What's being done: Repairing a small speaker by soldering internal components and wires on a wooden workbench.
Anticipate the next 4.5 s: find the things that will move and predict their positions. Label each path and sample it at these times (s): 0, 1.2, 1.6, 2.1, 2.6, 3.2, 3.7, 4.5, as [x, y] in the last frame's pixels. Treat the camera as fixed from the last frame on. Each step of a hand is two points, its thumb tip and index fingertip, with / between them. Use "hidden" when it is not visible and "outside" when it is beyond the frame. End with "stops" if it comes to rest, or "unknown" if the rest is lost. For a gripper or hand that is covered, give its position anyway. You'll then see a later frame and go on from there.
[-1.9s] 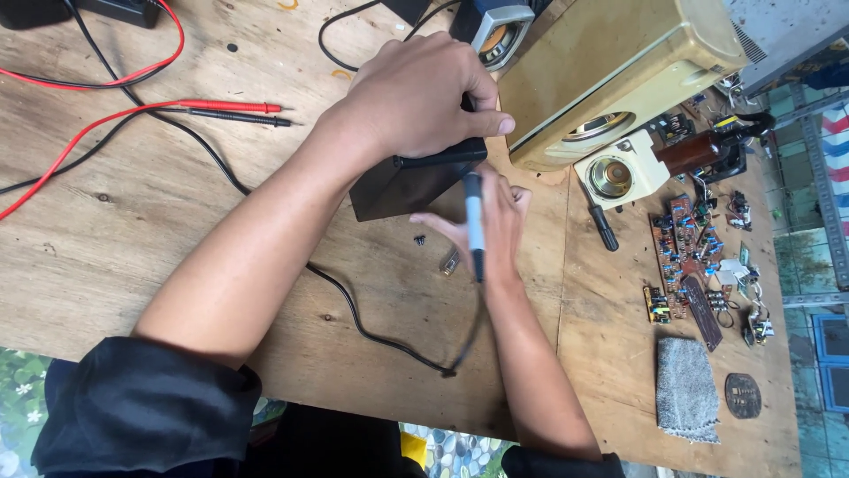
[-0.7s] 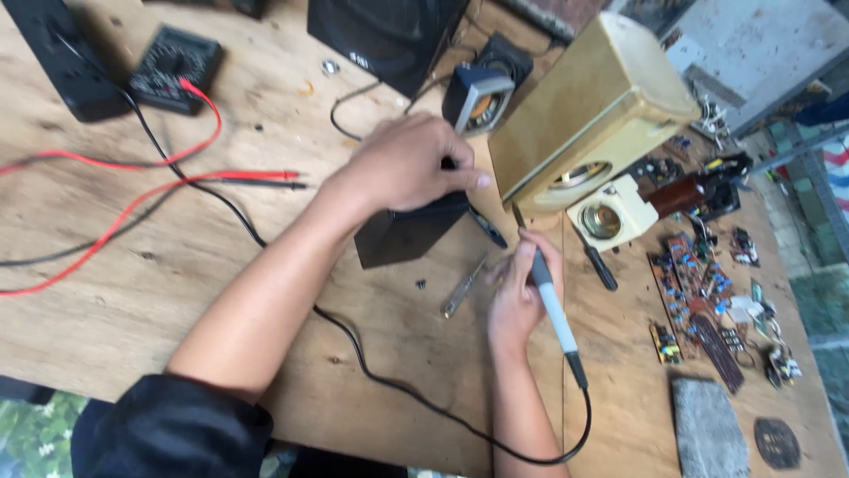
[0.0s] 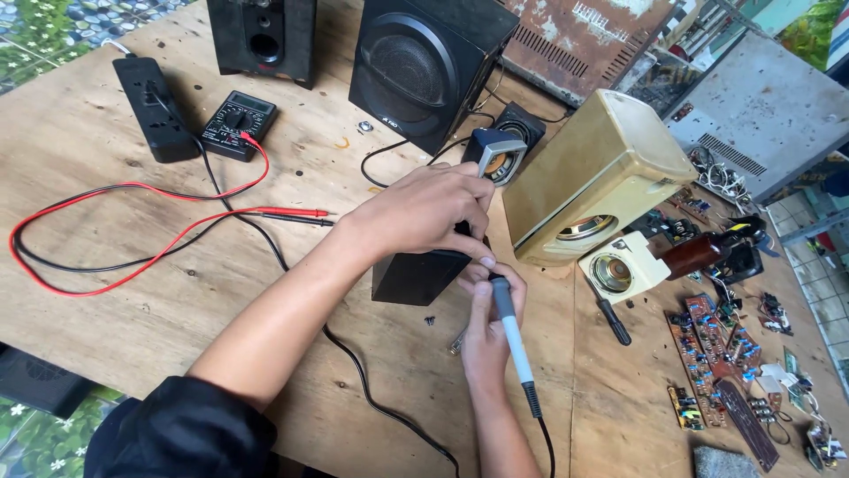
small black speaker: [419, 270] [428, 233] [412, 242] [407, 249] [412, 256] [424, 281] stops
grey-handled soldering iron: [508, 319] [486, 343] [515, 322] [519, 319] [491, 306] [454, 328] stops
left hand: [487, 266]/[472, 243] [458, 268]/[431, 212] [428, 251]/[432, 207] [416, 254]/[427, 212] [423, 262]/[425, 224] [406, 300]/[434, 259] stops
right hand: [486, 283]/[492, 264] [482, 318]/[468, 278] [513, 301]/[519, 273] [507, 289]/[520, 265] [477, 313]/[496, 259] [427, 322]/[469, 259] [419, 328]/[463, 263] [417, 324]/[459, 263]

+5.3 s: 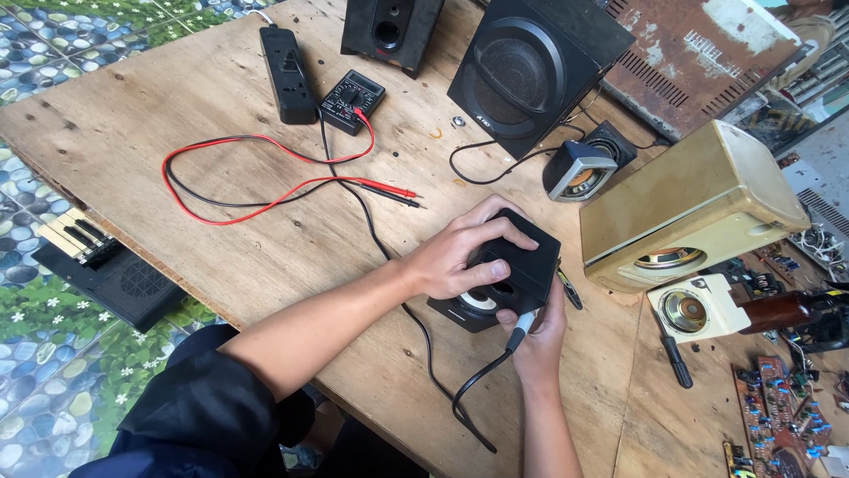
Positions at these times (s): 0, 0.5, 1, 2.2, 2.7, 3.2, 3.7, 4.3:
small black speaker: [504, 271] [504, 272] [504, 271] [512, 268] [513, 269] [517, 268] [540, 293] [547, 272]
grey-handled soldering iron: [525, 321] [525, 322] [527, 321] [530, 313] [527, 316] [534, 317] [595, 340] [564, 327]
left hand: [504, 269]/[530, 245] [504, 269]/[530, 245] [505, 269]/[531, 245] [505, 257]/[525, 204] [515, 261]/[529, 213] [512, 267]/[522, 211] [508, 287]/[549, 223] [536, 295]/[530, 216]
right hand: [497, 306]/[541, 259] [499, 305]/[541, 257] [499, 305]/[540, 257] [500, 301]/[545, 257] [501, 302]/[545, 258] [511, 296]/[547, 256] [605, 310]/[571, 264] [561, 300]/[573, 285]

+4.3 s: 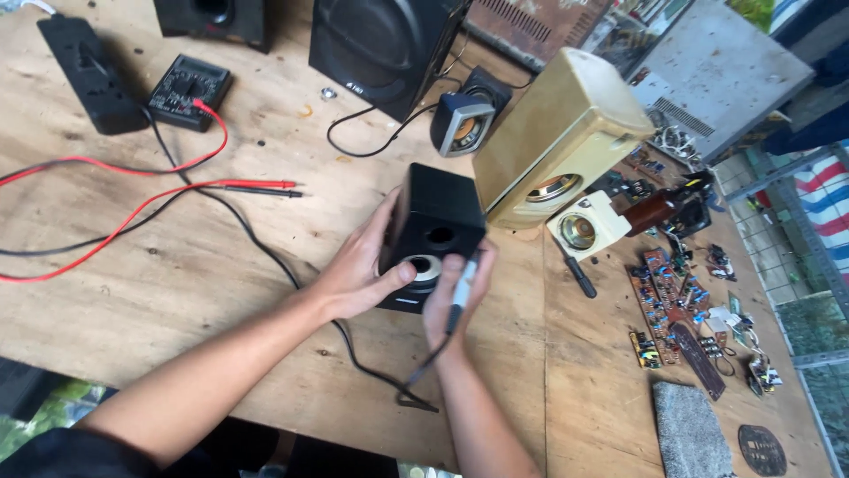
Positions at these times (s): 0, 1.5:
small black speaker: [432, 236] [282, 151]
grey-handled soldering iron: [464, 283] [408, 317]
left hand: [418, 265]/[403, 184] [193, 134]/[273, 135]
right hand: [454, 259]/[466, 240] [381, 291]/[369, 270]

